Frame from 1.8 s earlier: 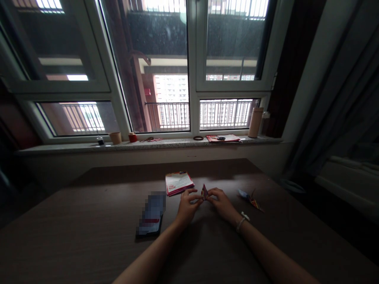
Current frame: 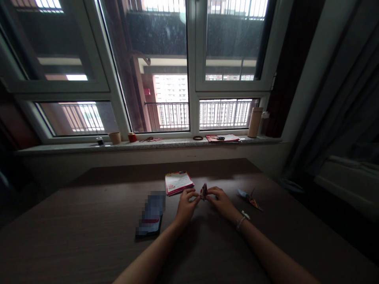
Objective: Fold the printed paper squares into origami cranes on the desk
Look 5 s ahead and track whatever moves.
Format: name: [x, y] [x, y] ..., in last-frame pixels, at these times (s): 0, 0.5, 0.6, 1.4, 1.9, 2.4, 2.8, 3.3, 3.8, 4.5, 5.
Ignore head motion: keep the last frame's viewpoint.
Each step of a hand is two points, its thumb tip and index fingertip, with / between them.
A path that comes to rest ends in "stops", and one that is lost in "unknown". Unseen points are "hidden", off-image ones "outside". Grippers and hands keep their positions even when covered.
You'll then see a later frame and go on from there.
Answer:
partly folded blue and red origami paper: [204, 192] [203, 191] [203, 191] [203, 191] [203, 192] [203, 195] [203, 197] [204, 199] [203, 200] [203, 204] [202, 204]
right hand: [205, 195]/[203, 195] [206, 196]/[206, 197] [205, 196]/[205, 198] [206, 195]/[205, 195] [206, 195]/[204, 192] [206, 198]/[205, 198] [205, 199]/[204, 200] stops

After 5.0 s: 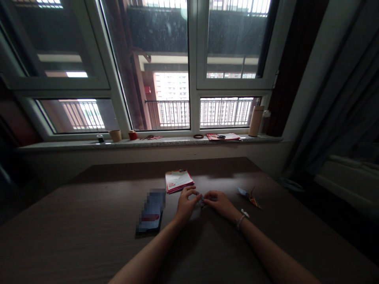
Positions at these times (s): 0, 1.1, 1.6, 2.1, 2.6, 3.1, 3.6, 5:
partly folded blue and red origami paper: [202, 202] [202, 201] [202, 200] [203, 193] [204, 193] [204, 192] [205, 194] [203, 199]
left hand: [200, 195]/[199, 197] [202, 196]/[200, 194] [202, 197]/[199, 200] [203, 198]/[201, 194] [202, 199]/[201, 197] [201, 198]/[201, 197] [203, 201]/[203, 201] [202, 203]/[202, 201]

